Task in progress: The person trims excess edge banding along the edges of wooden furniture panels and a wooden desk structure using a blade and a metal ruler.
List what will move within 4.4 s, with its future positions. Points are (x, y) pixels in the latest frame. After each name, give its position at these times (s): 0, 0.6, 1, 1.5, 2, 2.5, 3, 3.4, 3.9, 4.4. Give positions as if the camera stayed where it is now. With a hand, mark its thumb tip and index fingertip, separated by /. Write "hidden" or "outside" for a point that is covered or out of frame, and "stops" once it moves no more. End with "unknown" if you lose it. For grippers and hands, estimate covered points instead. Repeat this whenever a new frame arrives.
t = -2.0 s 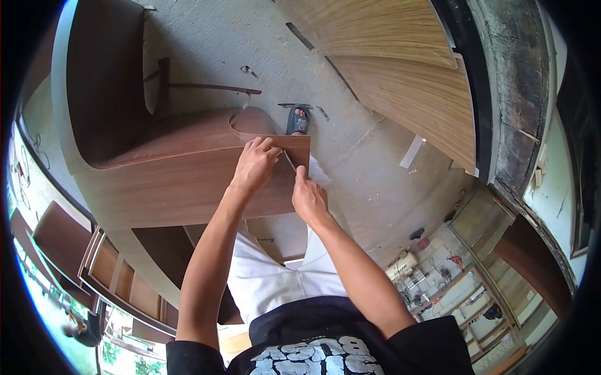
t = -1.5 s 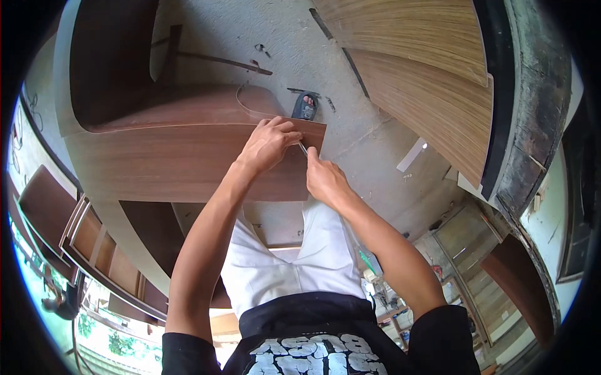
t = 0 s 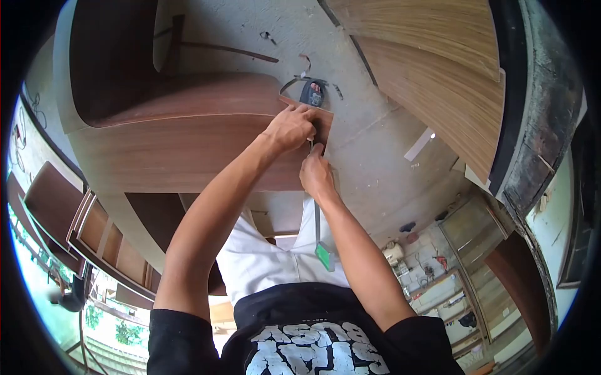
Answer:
metal try square with green handle: (316, 208) (310, 198) (307, 206) (300, 205) (303, 211) (302, 202) (315, 223) (309, 173) (300, 160) (299, 162)
left hand: (309, 138)/(309, 138) (298, 174)/(290, 140) (298, 171)/(288, 139) (278, 178)/(284, 174) (284, 177)/(290, 170) (285, 175)/(293, 170) (299, 165)/(312, 148) (298, 145)/(312, 136) (300, 139)/(312, 142) (304, 146)/(312, 146)
right hand: (309, 157)/(316, 151) (309, 153)/(315, 154) (308, 163)/(315, 164) (307, 162)/(313, 166) (306, 170)/(313, 173) (310, 160)/(316, 162) (321, 182)/(327, 179) (307, 184)/(311, 184) (296, 177)/(302, 175) (294, 180)/(301, 180)

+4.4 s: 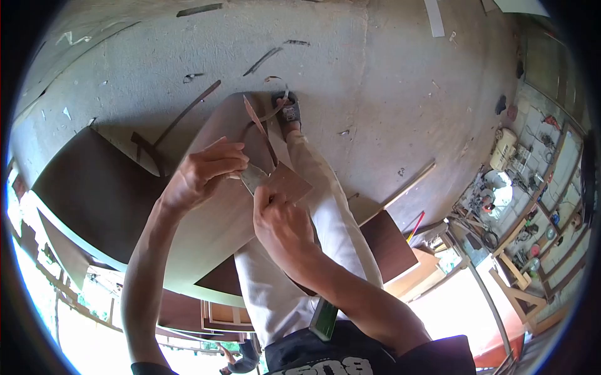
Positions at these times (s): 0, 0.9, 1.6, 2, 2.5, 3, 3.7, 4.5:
metal try square with green handle: (256, 183) (258, 190) (264, 177) (311, 299) (300, 265) (309, 242) (286, 287) (158, 318)
brown laminate edge offcut: (264, 137) (264, 137) (264, 137) (268, 146) (266, 149) (281, 181) hidden hidden
left hand: (232, 171)/(239, 164) (240, 169)/(252, 165) (249, 163)/(258, 159) (258, 165)/(259, 163) (266, 169)/(269, 164) (269, 157)/(267, 134) (230, 238)/(235, 239) (201, 285)/(188, 290)
right hand: (270, 205)/(275, 198) (272, 203)/(277, 199) (270, 196)/(275, 194) (278, 205)/(284, 198) (276, 200)/(281, 195) (285, 188)/(291, 181) (211, 266)/(207, 238) (192, 283)/(187, 280)

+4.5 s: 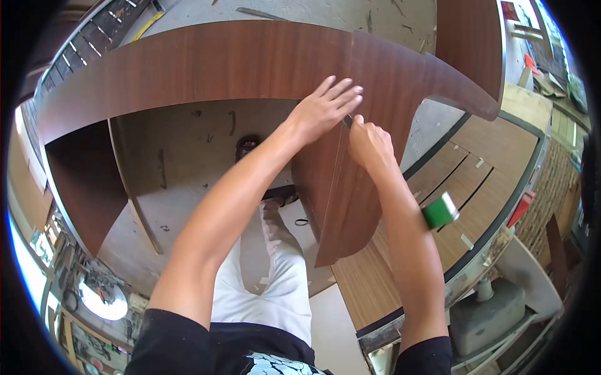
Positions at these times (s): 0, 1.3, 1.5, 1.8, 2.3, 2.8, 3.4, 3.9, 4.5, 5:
metal try square with green handle: (427, 211) (346, 143) (350, 165) (350, 205) (343, 175) (343, 236) (339, 249) (341, 251) (336, 231) (336, 230)
left hand: (335, 112)/(357, 98) (351, 127)/(356, 113) (350, 127)/(357, 112) (353, 128)/(358, 110) (343, 158)/(346, 148) (342, 177)/(350, 168) (343, 184)/(349, 176) (337, 188)/(345, 183) (315, 206)/(311, 198) (320, 216)/(316, 205)
right hand: (355, 132)/(360, 129) (341, 145)/(347, 140) (350, 170)/(357, 167) (340, 160)/(348, 155) (340, 179)/(347, 180) (335, 192)/(343, 188) (330, 204)/(338, 201) (330, 213)/(338, 213) (326, 207)/(333, 210) (327, 206)/(333, 209)

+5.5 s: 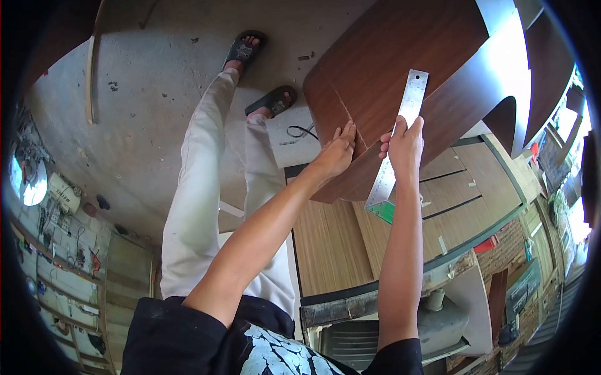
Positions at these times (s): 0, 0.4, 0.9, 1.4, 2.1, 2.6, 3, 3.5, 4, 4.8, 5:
metal try square with green handle: (393, 155) (412, 179) (382, 205) (380, 194) (367, 205) (349, 206) (349, 218) (347, 200) (367, 206) (366, 196) (365, 196)
left hand: (350, 146)/(354, 127) (345, 120)/(356, 106) (407, 118)/(425, 121) (401, 129)/(419, 123) (387, 131)/(410, 131) (390, 130)/(415, 130) (375, 149)/(387, 150) (377, 143)/(395, 147) (365, 133)/(359, 144) (359, 136)/(363, 126) (351, 145)/(360, 125)
right hand: (401, 118)/(401, 126) (417, 131)/(419, 138) (395, 140)/(401, 145) (378, 175)/(389, 167) (371, 165)/(381, 157) (357, 166)/(368, 156) (357, 176)/(370, 165) (358, 161)/(379, 149) (369, 170)/(376, 165) (368, 162)/(376, 160) (366, 162)/(373, 161)

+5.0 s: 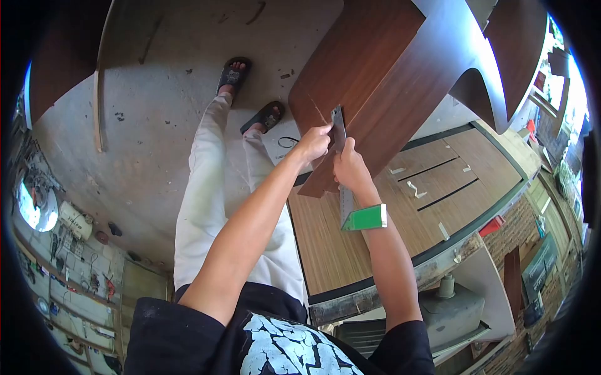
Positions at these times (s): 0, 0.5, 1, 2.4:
metal try square with green handle: (344, 183) (334, 184) (334, 182) (330, 202)
left hand: (325, 141)/(333, 124) (348, 120)/(340, 137) (344, 127)/(336, 129) (329, 152)/(324, 161)
right hand: (339, 153)/(346, 151) (325, 146)/(339, 140) (325, 149)/(339, 143) (320, 179)/(330, 167)

